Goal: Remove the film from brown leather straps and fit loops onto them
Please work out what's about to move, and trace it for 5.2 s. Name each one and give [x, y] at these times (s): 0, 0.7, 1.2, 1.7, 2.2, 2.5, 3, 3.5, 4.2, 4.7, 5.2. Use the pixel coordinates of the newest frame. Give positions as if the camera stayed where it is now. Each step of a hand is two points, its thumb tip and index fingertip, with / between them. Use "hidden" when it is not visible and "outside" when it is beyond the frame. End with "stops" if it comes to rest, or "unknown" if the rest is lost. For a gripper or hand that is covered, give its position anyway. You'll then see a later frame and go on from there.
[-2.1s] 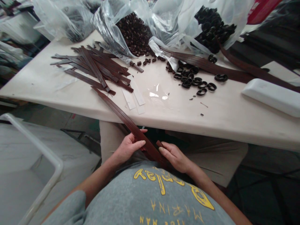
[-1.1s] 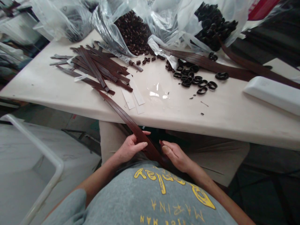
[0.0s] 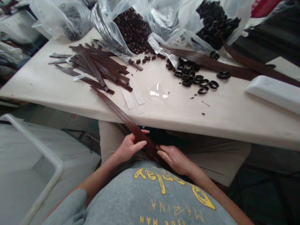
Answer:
left hand: [147, 142]/[148, 133] [149, 144]/[151, 135] [152, 145]/[154, 136] [150, 145]/[152, 136] [150, 143]/[151, 133] [151, 142]/[154, 133] [152, 143]/[155, 134] [150, 139]/[152, 131] [153, 139]/[155, 132] [154, 140]/[157, 134] [154, 140]/[157, 134]

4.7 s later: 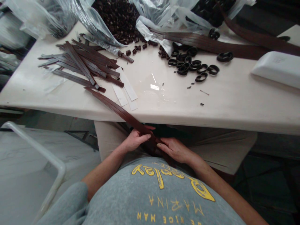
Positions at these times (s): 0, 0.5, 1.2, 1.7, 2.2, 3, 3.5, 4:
short brown leather strap: [131, 121] [131, 120] [131, 120] [131, 120] [126, 123] [120, 123] [120, 123] [123, 125]
long brown leather strap: [159, 141] [159, 141] [159, 141] [159, 141] [158, 142] [155, 146] [153, 146] [151, 144]
left hand: [152, 136]/[154, 129] [151, 137]/[154, 129] [152, 137]/[154, 130] [151, 137]/[153, 129] [147, 140]/[147, 134] [140, 139]/[141, 136] [142, 143]/[144, 140] [145, 144]/[147, 142]
right hand: [157, 145]/[160, 150] [157, 145]/[161, 151] [157, 145]/[160, 151] [157, 145]/[161, 151] [156, 146]/[161, 154] [155, 150]/[162, 159] [152, 151]/[158, 159] [150, 148]/[158, 156]

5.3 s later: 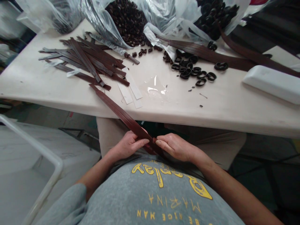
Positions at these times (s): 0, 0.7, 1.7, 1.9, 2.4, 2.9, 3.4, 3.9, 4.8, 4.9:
short brown leather strap: [127, 121] [129, 121] [130, 122] [130, 122] [136, 117] [133, 117] [138, 115] [144, 117] [145, 115] [145, 115]
long brown leather strap: [155, 141] [156, 141] hidden hidden hidden [156, 138] [184, 159] [181, 160] [180, 157] [179, 156]
left hand: [148, 140]/[150, 143] [149, 142]/[153, 140] [151, 143]/[158, 135] [150, 143]/[157, 135] [149, 138]/[148, 133] [139, 128]/[140, 126] [146, 134]/[147, 130] [151, 139]/[154, 134] [152, 136]/[155, 125] [151, 136]/[155, 125]
right hand: [155, 142]/[162, 151] [154, 146]/[160, 152] [156, 146]/[162, 155] [156, 147]/[162, 156] [155, 144]/[163, 152] [154, 141]/[165, 152] [157, 136]/[168, 149] [165, 128]/[171, 146] [172, 116]/[174, 136] [172, 116]/[174, 135]

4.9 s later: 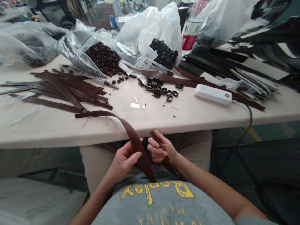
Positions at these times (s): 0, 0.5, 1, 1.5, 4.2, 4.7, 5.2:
short brown leather strap: [131, 133] [129, 134] [130, 133] [131, 132] [98, 98] stops
long brown leather strap: [168, 164] [145, 147] [145, 149] [145, 147] hidden [170, 107] [170, 109]
left hand: [141, 152]/[142, 140] [139, 151]/[139, 139] [141, 149]/[138, 136] [143, 148]/[139, 133] [29, 108]/[24, 105] [74, 76]/[78, 76] [121, 77]/[119, 77]
right hand: [155, 129]/[160, 146] [145, 146]/[152, 157] [141, 155]/[148, 156] [142, 152]/[148, 154] unknown

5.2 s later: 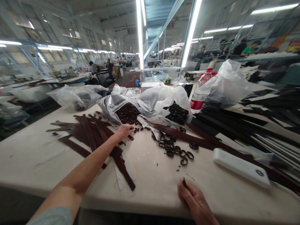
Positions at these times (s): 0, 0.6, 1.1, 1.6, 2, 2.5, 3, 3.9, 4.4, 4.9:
long brown leather strap: [185, 184] [176, 190] [158, 191] [162, 195] [159, 197] [157, 213] [153, 222] outside outside [151, 224]
small brown leather loop: hidden [143, 149] [155, 187] [149, 185] [156, 195] [157, 213] [148, 216] [146, 224] [150, 219] [154, 224]
left hand: [137, 130]/[135, 130] [141, 148]/[140, 147] [154, 190]/[152, 186] [149, 190]/[145, 183] [154, 193]/[154, 191] [156, 220]/[159, 210] [147, 215]/[146, 212] outside/[145, 218] [150, 219]/[148, 214] outside/[150, 219]
right hand: [179, 182]/[183, 200] [170, 189]/[175, 205] [154, 194]/[153, 195] [157, 197]/[159, 204] [156, 200]/[155, 204] [152, 217]/[152, 221] outside outside outside outside

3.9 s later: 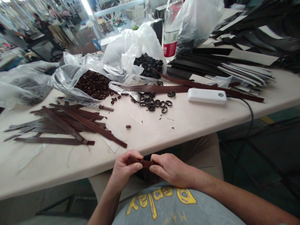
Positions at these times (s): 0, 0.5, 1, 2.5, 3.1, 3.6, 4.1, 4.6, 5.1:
long brown leather strap: [146, 164] [150, 162] [146, 160] [146, 163] [144, 150] [209, 137] [201, 153] [217, 153] [218, 164]
small brown leather loop: [140, 162] [144, 158] [147, 160] [150, 164] [146, 151] [260, 104] [217, 118] [201, 123] [226, 138]
left hand: [140, 164]/[139, 159] [143, 158]/[142, 156] [147, 163]/[144, 158] [152, 168]/[153, 162] [155, 169]/[153, 147] [154, 160]/[158, 155] [159, 175]/[158, 177] [169, 178]/[167, 178] [165, 176]/[165, 176]
right hand: [149, 168]/[155, 171] [148, 172]/[153, 166] [145, 169]/[152, 168] [148, 169]/[148, 168] [144, 157]/[143, 158] [250, 104]/[232, 116] unknown

